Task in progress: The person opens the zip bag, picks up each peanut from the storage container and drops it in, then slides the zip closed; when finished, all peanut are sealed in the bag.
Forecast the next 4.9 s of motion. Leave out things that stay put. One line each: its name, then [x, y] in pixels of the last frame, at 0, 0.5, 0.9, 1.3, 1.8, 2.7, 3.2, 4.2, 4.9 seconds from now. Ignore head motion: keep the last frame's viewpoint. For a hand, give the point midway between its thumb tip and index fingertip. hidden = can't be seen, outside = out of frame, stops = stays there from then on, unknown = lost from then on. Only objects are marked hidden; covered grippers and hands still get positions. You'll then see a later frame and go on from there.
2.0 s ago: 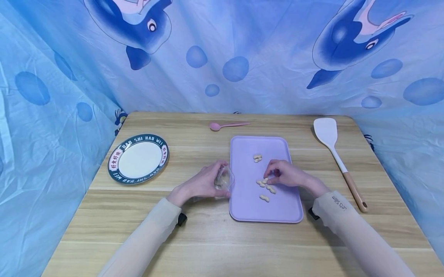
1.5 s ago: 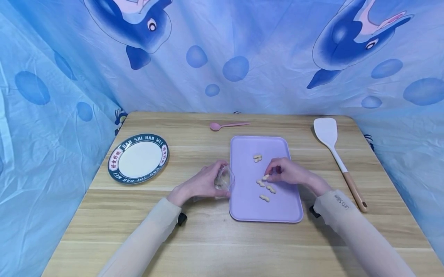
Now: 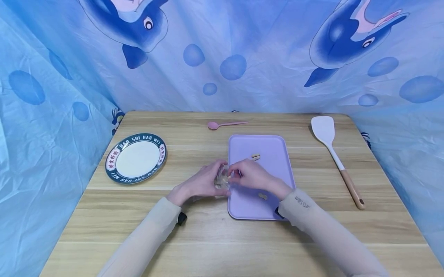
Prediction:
peanut in shell: [259, 182] [259, 182] [259, 182] [259, 182] [259, 182] [258, 181] [256, 177] [228, 175] hidden
right hand: [225, 180] [223, 179] [236, 172] [245, 172] [253, 177] [254, 185] [252, 181] [224, 179] [222, 179]

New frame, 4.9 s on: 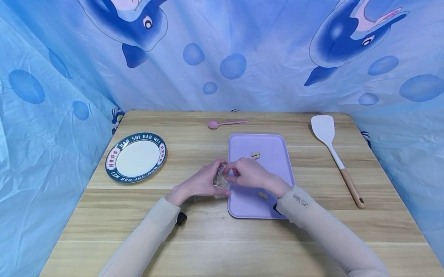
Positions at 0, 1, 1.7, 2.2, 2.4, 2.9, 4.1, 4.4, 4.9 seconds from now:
peanut in shell: [269, 187] [269, 187] [269, 186] [268, 186] [267, 184] [261, 176] [230, 175] [227, 177] hidden
right hand: [222, 179] [255, 176] [266, 189] [266, 190] [265, 189] [259, 181] [227, 179] stops

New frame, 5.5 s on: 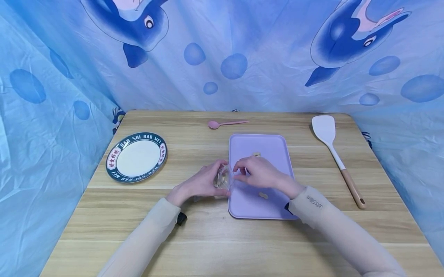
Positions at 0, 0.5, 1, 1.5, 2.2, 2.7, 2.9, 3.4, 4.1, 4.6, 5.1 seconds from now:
peanut in shell: [263, 195] [263, 195] [263, 195] [262, 195] [263, 195] [261, 194] [259, 188] [245, 176] [227, 179] hidden hidden
right hand: [231, 177] [243, 178] [256, 189] [259, 197] [260, 201] [259, 197] [256, 192] [242, 180] [226, 181] [226, 180] [235, 169]

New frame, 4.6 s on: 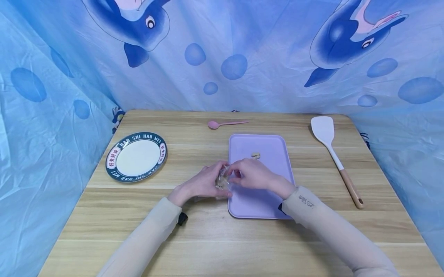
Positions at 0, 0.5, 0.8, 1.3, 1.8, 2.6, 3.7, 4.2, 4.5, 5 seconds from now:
peanut in shell: [256, 157] [256, 157] [256, 157] [256, 157] [256, 157] [256, 158] [232, 172] [226, 179] hidden hidden
right hand: [226, 180] [235, 169] [241, 163] [253, 157] [255, 159] [253, 161] [230, 174] [227, 182] stops

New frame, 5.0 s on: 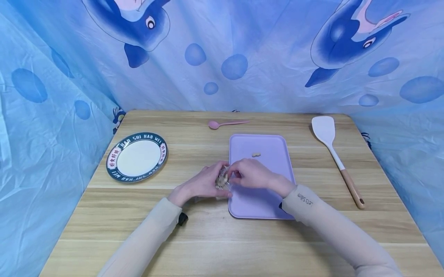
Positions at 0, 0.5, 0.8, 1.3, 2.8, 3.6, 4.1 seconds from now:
peanut in shell: [256, 155] [256, 155] [256, 155] [256, 155] [254, 156] [237, 169] [228, 178]
right hand: [226, 181] [232, 171] [240, 162] [253, 153] [251, 158] [234, 172] [228, 181]

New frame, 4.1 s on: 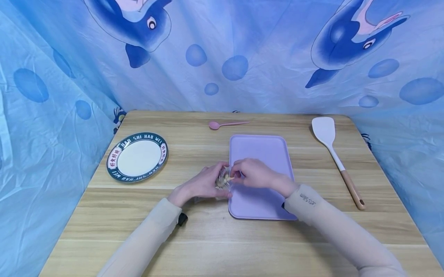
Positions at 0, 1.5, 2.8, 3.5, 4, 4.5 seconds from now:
left hand: [227, 181] [226, 181] [224, 172] [216, 162] [212, 160] [209, 156]
right hand: [228, 182] [225, 182] [225, 183] [228, 180] [230, 173] [231, 166]

